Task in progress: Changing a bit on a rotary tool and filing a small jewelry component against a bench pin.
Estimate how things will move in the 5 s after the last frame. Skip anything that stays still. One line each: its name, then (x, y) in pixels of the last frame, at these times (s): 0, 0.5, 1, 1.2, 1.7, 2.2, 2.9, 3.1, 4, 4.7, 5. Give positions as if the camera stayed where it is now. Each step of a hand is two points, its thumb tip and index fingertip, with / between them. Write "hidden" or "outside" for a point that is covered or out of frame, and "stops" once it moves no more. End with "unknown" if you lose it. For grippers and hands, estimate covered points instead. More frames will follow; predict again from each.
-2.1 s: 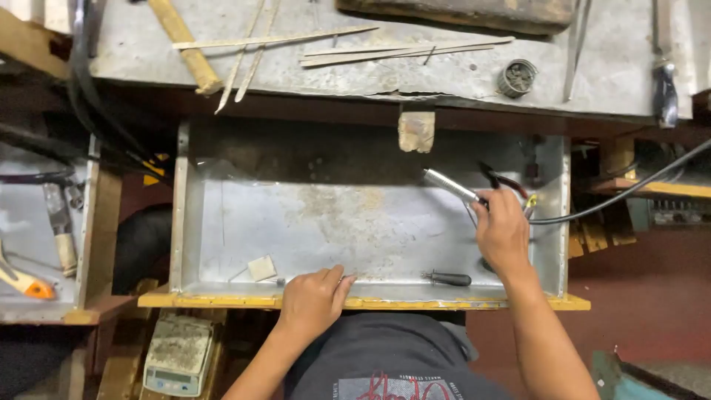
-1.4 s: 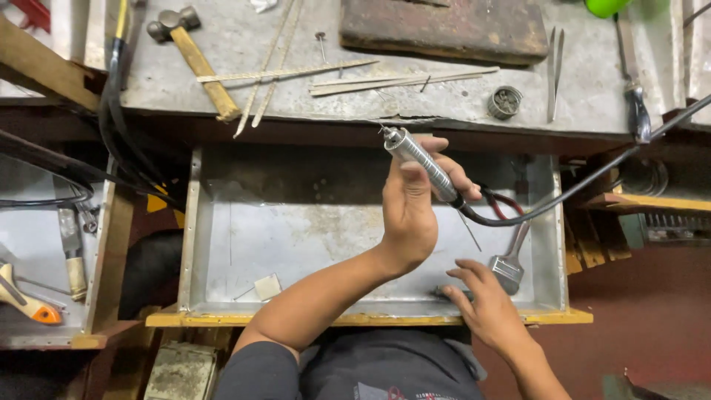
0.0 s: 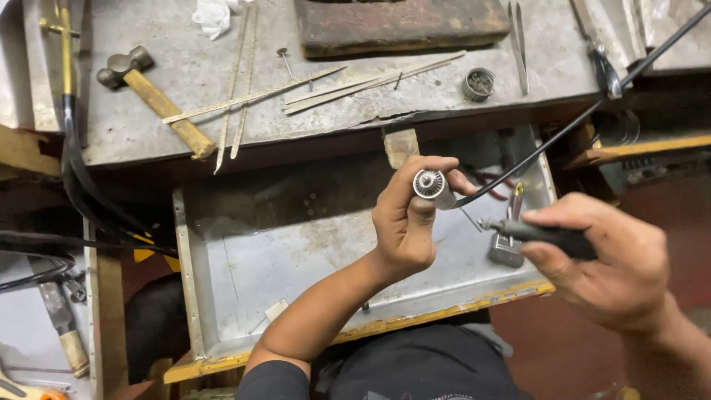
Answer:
silver rotary tool handpiece: (434, 189) (429, 190) (419, 178) (423, 173) (436, 182) (437, 187) (438, 202) (442, 203) (475, 234) (446, 267) (445, 266)
black-handled chuck key: (538, 236) (515, 195) (489, 207) (507, 178) (510, 207) (512, 210) (507, 209) (479, 204) (524, 251) (472, 281) (471, 281)
left hand: (422, 202)/(454, 167) (414, 193)/(428, 174) (401, 176)/(406, 144) (412, 181)/(425, 153) (429, 191)/(433, 172) (429, 200)/(435, 172) (425, 198)/(426, 190) (431, 200)/(428, 192) (403, 178)/(407, 180) (321, 111)/(324, 126) (308, 111)/(313, 112)
right hand: (530, 250)/(534, 214) (512, 213)/(510, 190) (435, 214)/(475, 222) (486, 186)/(496, 176) (490, 209)/(494, 178) (491, 217)/(495, 183) (475, 229)/(477, 202) (497, 223)/(482, 213) (474, 255)/(512, 258) (455, 273)/(474, 278) (451, 274)/(473, 278)

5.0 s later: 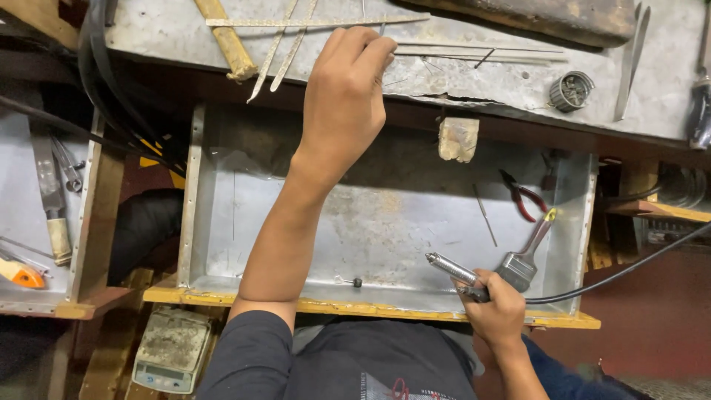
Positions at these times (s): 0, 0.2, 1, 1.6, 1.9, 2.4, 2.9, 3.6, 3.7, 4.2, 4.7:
silver rotary tool handpiece: (454, 270) (455, 270) (455, 273) (528, 271) (538, 266) (537, 263) (546, 260) (571, 234) (570, 233) (562, 232) (556, 229)
black-handled chuck key: (475, 293) (475, 293) (476, 295) (565, 314) (574, 310) (575, 307) (582, 307) (632, 278) (634, 280) (620, 268) (599, 255)
pink abrasive disc bit: (362, 8) hidden hidden (522, 226) (525, 233) (528, 235) (542, 231) (528, 225) (525, 224) (521, 222) (520, 218)
left hand: (380, 57)/(387, 59) (373, 30)/(362, 53) unknown
right hand: (459, 281)/(479, 292) (458, 280)/(480, 292) (463, 283)/(479, 294) (507, 271)/(553, 300) (513, 264)/(557, 293) (512, 263)/(559, 293) (529, 268)/(563, 293) (608, 271)/(638, 253) (603, 271)/(635, 252) (622, 288)/(612, 256) (624, 291)/(615, 264)

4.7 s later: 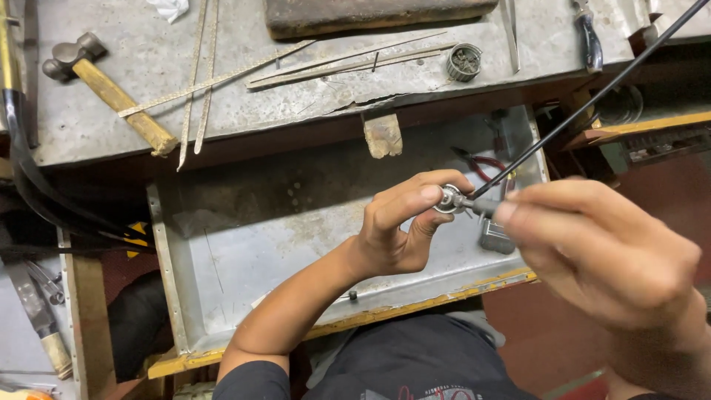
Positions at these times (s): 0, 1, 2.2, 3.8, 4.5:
silver rotary tool handpiece: (449, 200) (443, 199) (442, 201) (509, 252) (464, 326)
black-handled chuck key: (491, 210) (496, 217) (513, 216) hidden hidden
pink abrasive disc bit: (441, 196) (437, 196) (438, 199) (525, 267) (403, 338)
left hand: (442, 211)/(432, 195) (432, 212)/(428, 195) (440, 208)/(429, 177) (488, 271)/(512, 244) (282, 136)/(303, 144)
right hand: (518, 234)/(507, 213) (514, 237)/(504, 203) (510, 228)/(508, 191) (542, 231)/(507, 207) (442, 326)/(434, 321)

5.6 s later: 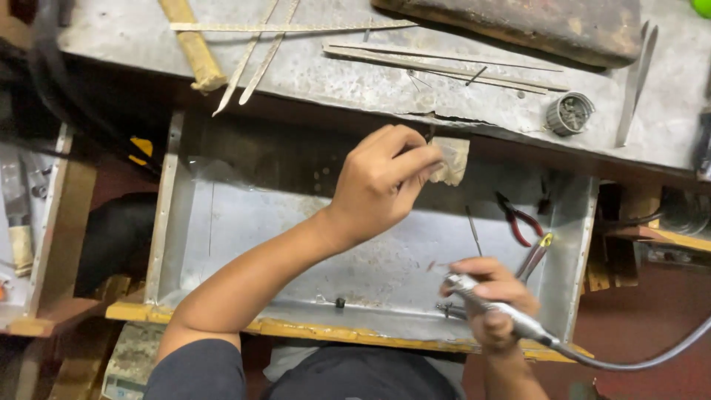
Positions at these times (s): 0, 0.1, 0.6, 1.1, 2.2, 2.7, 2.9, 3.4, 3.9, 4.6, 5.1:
silver rotary tool handpiece: (498, 310) (519, 281) (511, 208) (501, 203) stops
pink abrasive disc bit: (433, 268) (459, 235) (474, 176) (464, 183) (459, 185) stops
left hand: (435, 159)/(438, 160) (434, 157)/(437, 157) (427, 150)/(436, 147) (416, 139)/(429, 149) (425, 150)/(427, 148) (428, 153)/(429, 149) stops
right hand: (491, 315)/(474, 293) (504, 288)/(503, 268) (489, 204)/(517, 189) (485, 204)/(501, 189) (478, 205)/(497, 191) stops

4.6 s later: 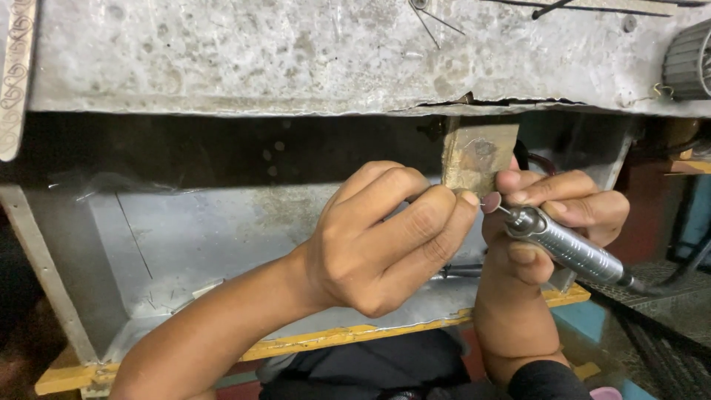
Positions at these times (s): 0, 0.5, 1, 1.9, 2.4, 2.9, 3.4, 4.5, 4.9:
left hand: (467, 208)/(467, 202) (469, 209)/(466, 202) (467, 190)/(465, 184) (460, 210)/(473, 197) (464, 207)/(471, 197) (464, 213)/(468, 200) stops

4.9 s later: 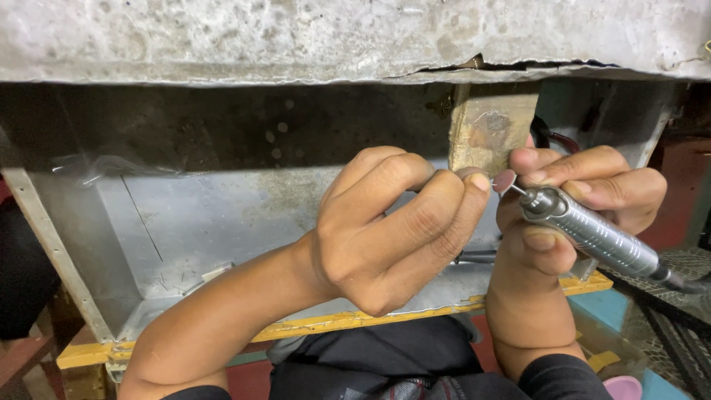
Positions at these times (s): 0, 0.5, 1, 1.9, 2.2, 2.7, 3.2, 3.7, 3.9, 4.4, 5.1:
left hand: (471, 194)/(476, 186) (472, 194)/(473, 185) (472, 166)/(469, 160) (461, 180)/(472, 175) (456, 181)/(472, 176) (462, 185)/(473, 180) (467, 189)/(470, 183) stops

